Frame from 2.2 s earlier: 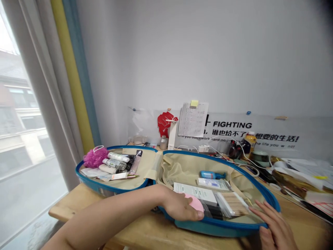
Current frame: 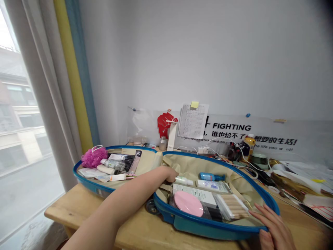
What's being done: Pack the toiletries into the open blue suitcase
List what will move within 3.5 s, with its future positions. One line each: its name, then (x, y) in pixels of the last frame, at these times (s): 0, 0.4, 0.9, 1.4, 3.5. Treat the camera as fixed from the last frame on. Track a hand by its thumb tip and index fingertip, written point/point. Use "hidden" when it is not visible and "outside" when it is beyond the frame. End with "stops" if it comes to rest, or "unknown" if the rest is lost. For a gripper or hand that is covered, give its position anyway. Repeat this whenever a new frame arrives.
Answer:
small clear bottle: (113, 165) (113, 165) (118, 166) (159, 141) (180, 173)
left hand: (177, 183)/(177, 178) (159, 157)/(165, 156) (109, 167)/(118, 163) (153, 150)/(155, 142) (118, 178)/(121, 174)

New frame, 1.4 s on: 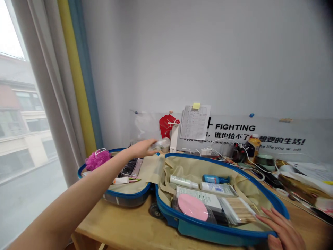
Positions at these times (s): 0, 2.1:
small clear bottle: (161, 144) (182, 175)
left hand: (155, 152)/(157, 144) (121, 181)/(123, 177)

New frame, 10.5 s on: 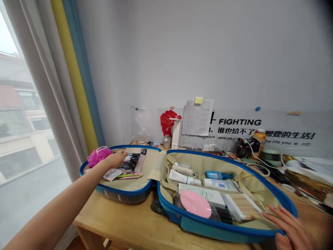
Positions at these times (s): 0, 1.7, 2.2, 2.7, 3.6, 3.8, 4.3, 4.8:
thin pink cosmetic stick: hidden (129, 176) (129, 176) (129, 176) (129, 176) (132, 175) (134, 176) (184, 164)

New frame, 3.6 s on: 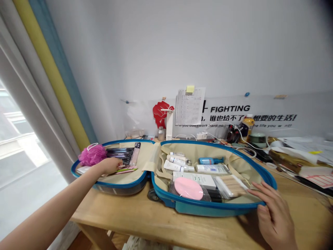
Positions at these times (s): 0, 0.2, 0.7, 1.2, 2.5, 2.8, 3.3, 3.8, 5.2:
thin pink cosmetic stick: (126, 169) (127, 169) (130, 170) (177, 153) hidden hidden hidden hidden hidden
green and pink flat packet: hidden hidden hidden hidden (124, 170) (126, 166) (185, 165) (188, 175) (184, 176)
green and pink flat packet: hidden hidden hidden hidden hidden hidden (121, 170) (121, 170) (167, 152)
left hand: (120, 168)/(121, 168) (126, 166)/(127, 166) (134, 168)/(134, 167) (173, 149)/(175, 148) (114, 172)/(121, 170) (119, 170)/(120, 169) (177, 165)/(181, 161) (178, 170)/(181, 163) (158, 153)/(160, 150)

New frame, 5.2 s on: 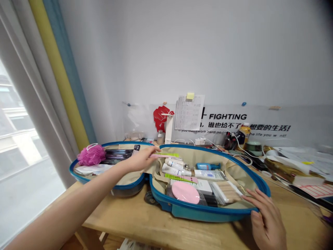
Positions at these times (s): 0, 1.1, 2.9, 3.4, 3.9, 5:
green and pink flat packet: (165, 156) (184, 179) hidden hidden hidden hidden
green and pink flat packet: hidden (123, 169) (189, 181) (182, 180) stops
magenta bath pouf: (91, 156) (91, 156) (91, 156) (91, 156) (91, 156) (206, 158)
left hand: (157, 156)/(158, 153) (135, 155)/(139, 156) (181, 183)/(186, 180) unknown

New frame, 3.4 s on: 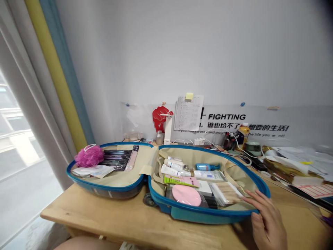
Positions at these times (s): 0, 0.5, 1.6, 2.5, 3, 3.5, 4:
magenta bath pouf: (89, 156) (89, 156) (205, 159) (221, 170) stops
white sachet: (101, 171) (101, 171) (101, 171) (101, 171) (103, 171) (114, 141) (199, 161)

